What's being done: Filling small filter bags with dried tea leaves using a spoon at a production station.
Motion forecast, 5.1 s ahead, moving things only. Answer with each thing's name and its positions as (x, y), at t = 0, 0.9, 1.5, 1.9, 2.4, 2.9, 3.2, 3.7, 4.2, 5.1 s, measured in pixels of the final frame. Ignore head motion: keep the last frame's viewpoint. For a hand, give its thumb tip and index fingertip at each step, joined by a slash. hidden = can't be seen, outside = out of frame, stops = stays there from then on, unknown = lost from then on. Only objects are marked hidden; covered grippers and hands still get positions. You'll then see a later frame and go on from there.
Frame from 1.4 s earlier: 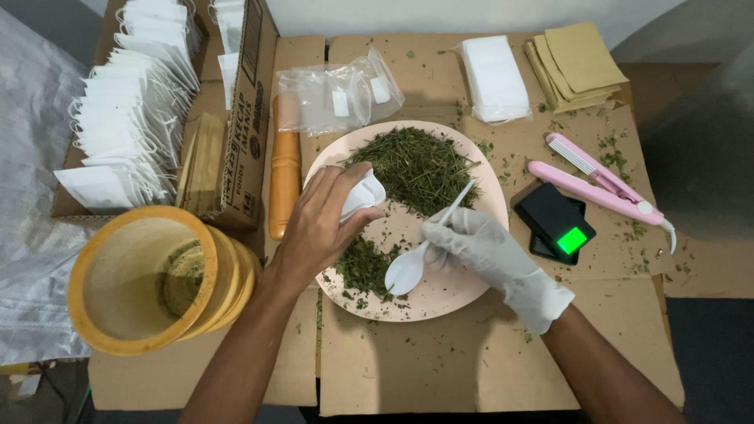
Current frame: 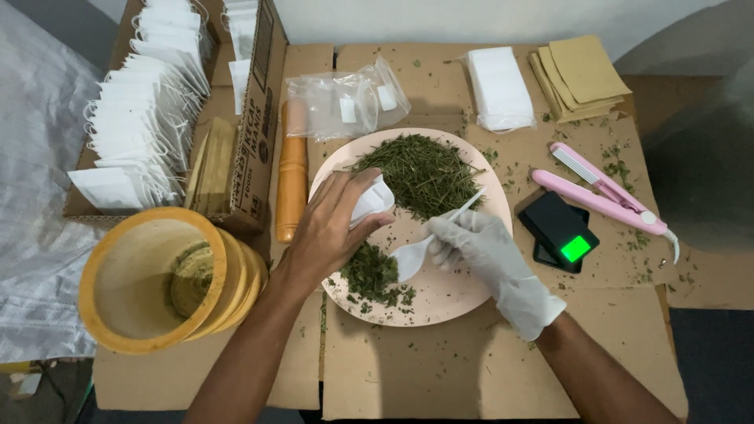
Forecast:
white plastic spoon: (430, 240) (428, 189) (429, 214) (424, 234) (415, 250) (447, 217) (462, 186) (426, 204) (425, 238) (410, 254)
left hand: (391, 219)/(378, 173) (401, 234)/(388, 185) (390, 216)/(375, 171) (384, 210)/(368, 168) (389, 212)/(374, 168) (389, 220)/(373, 172) (389, 226)/(375, 177) (390, 228)/(380, 180) (385, 212)/(375, 173) (393, 216)/(380, 167)
right hand: (429, 224)/(427, 235) (434, 179)/(435, 190) (441, 197)/(431, 203) (435, 217)/(424, 225) (419, 228)/(413, 241) (463, 196)/(447, 205) (490, 167)/(468, 173) (451, 208)/(429, 224) (424, 218)/(425, 240) (409, 230)/(405, 254)

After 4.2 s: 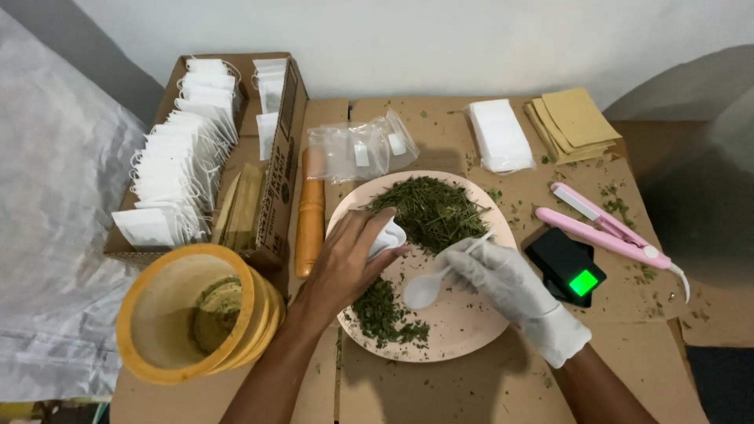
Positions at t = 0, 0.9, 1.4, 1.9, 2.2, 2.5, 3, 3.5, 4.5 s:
white plastic spoon: (442, 272) (427, 288) (464, 254) (443, 247) (488, 242) (423, 277) (440, 265) (439, 257) (479, 245)
left hand: (404, 247)/(394, 211) (410, 251)/(398, 206) (406, 255)/(394, 213) (412, 270)/(405, 223) (409, 258)/(395, 216) (398, 244)/(383, 207) (403, 247)/(389, 207) (405, 247)/(391, 207) (403, 254)/(386, 211)
right hand: (440, 252)/(441, 274) (424, 265)/(422, 289) (484, 233)/(466, 244) (456, 253)/(460, 294) (499, 227)/(490, 233) (431, 262)/(419, 267) (449, 253)/(437, 258) (450, 242)/(445, 256) (493, 230)/(484, 237)

